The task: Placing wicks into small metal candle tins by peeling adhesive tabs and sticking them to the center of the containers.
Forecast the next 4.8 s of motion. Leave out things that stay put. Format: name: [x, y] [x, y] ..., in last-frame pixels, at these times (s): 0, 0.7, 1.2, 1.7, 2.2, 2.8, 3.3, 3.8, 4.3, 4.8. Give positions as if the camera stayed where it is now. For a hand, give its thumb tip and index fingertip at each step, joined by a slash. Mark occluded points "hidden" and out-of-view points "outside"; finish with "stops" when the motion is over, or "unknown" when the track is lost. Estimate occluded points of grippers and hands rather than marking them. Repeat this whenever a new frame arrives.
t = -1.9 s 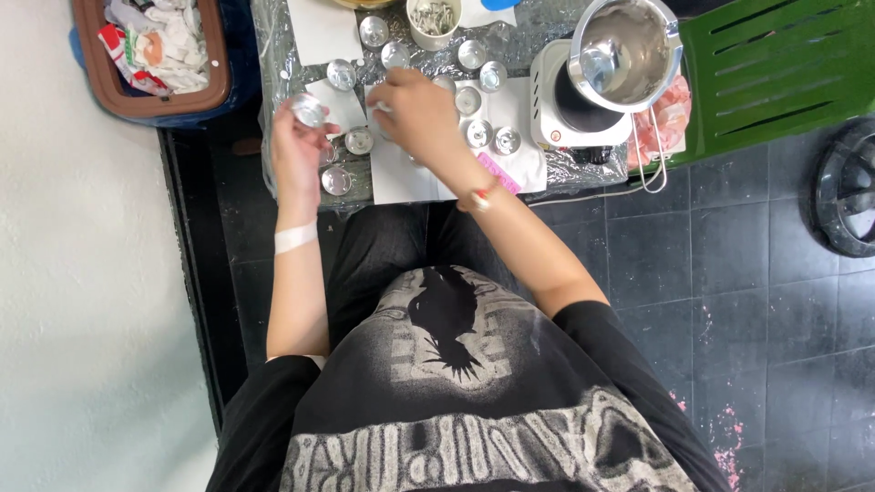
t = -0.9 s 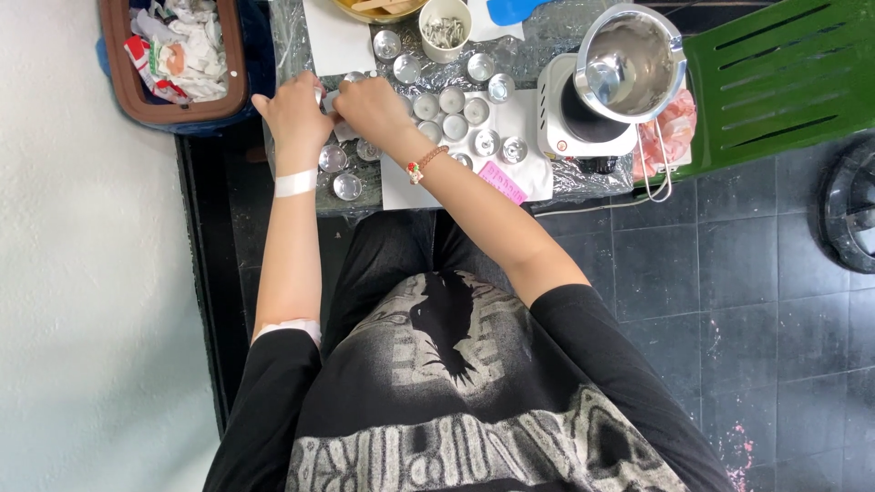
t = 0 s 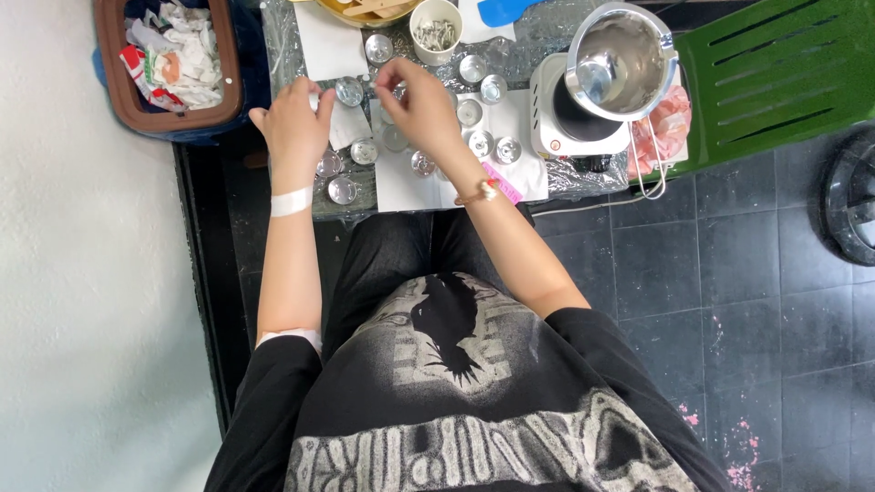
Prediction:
small metal candle tin: hidden [396, 154] [396, 156] [399, 157] [400, 159] [400, 161] [405, 156] [401, 159] [398, 160] [357, 75]
left hand: [333, 95]/[318, 97] [428, 141]/[425, 135] [429, 147]/[428, 138] [428, 142]/[430, 135] [426, 143]/[424, 140] [427, 153]/[420, 152] [429, 152]/[422, 151] [426, 157]/[423, 155] [426, 154]/[421, 150] [374, 64]/[368, 70]
right hand: [375, 95]/[380, 87] [433, 142]/[432, 140] [436, 147]/[436, 145] [437, 147]/[439, 143] [435, 146]/[440, 142] [431, 152]/[436, 147] [432, 153]/[438, 146] [437, 153]/[432, 161] [438, 150]/[435, 160] [457, 139]/[456, 143]

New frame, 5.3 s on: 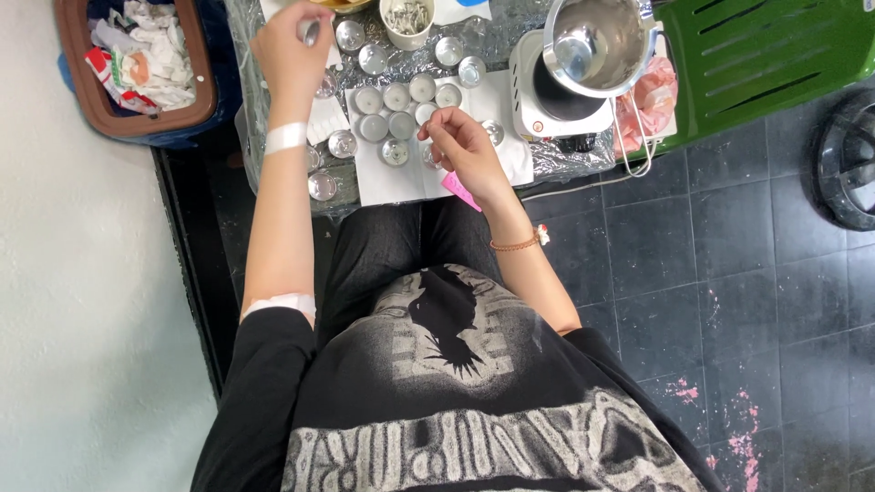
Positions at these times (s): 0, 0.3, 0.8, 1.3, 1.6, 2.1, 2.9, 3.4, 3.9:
small metal candle tin: [309, 31] [335, 51] [389, 90] [412, 121] [410, 119] [406, 118] [413, 116] [414, 110] [407, 108]
right hand: [432, 126]/[430, 132] [437, 128]/[435, 133] [437, 117]/[435, 107] [429, 138]/[416, 121] [427, 140]/[413, 120] [418, 139]/[411, 119] [420, 134]/[425, 122] [412, 114]/[431, 86] [418, 102]/[427, 79]

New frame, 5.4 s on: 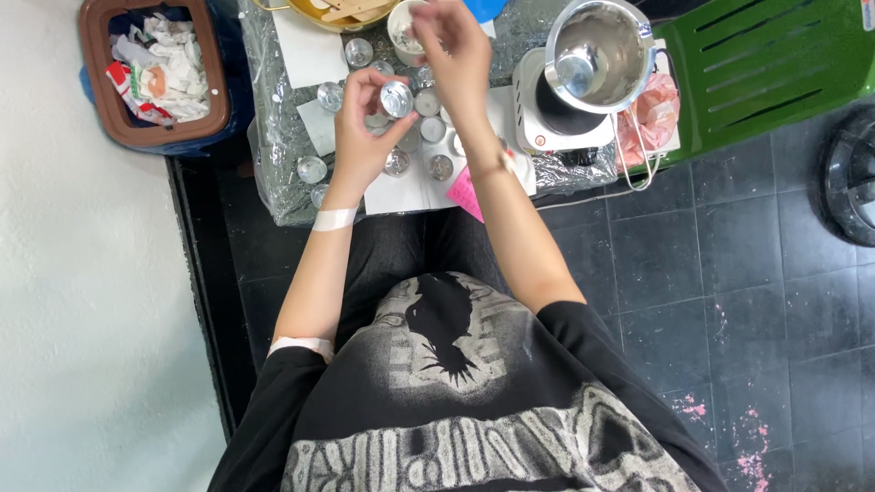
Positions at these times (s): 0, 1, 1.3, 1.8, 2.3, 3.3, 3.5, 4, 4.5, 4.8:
small metal candle tin: [395, 98] [409, 107] [407, 108] [409, 109] [409, 110] [362, 170] [371, 180] stops
short candle wick with metal base: hidden [417, 106] [417, 108] [413, 109] [410, 109] [362, 170] [371, 180] stops
left hand: [415, 114]/[385, 82] [422, 125]/[405, 91] [423, 122]/[403, 90] [421, 123]/[400, 92] [422, 121]/[401, 94] [372, 187]/[352, 161] [380, 198]/[362, 174] [383, 196]/[363, 169] [328, 119]/[327, 107] [336, 110]/[332, 112]
right hand: [418, 23]/[423, 13] [419, 111]/[426, 89] [416, 110]/[429, 90] [415, 111]/[430, 82] [411, 112]/[430, 83] [449, 188]/[450, 177] [447, 187]/[449, 177] [448, 183]/[451, 175] [459, 183]/[460, 172] [459, 183]/[457, 172]

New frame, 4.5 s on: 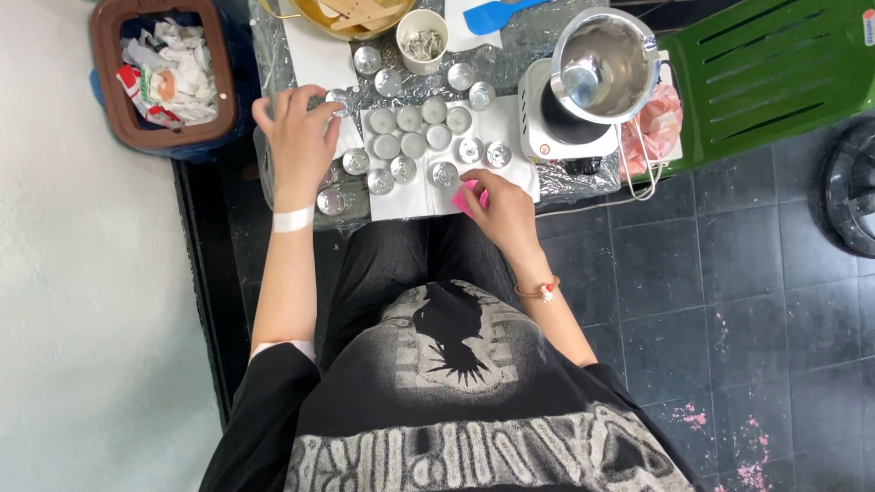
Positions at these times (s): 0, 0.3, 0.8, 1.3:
small metal candle tin: [338, 101] [342, 104] [355, 108] hidden
left hand: [338, 124]/[338, 113] [347, 116]/[342, 118] [335, 131]/[333, 122] [331, 136]/[334, 133]
right hand: [464, 190]/[464, 179] [463, 190]/[462, 179] [434, 183]/[432, 172] [345, 125]/[349, 126]

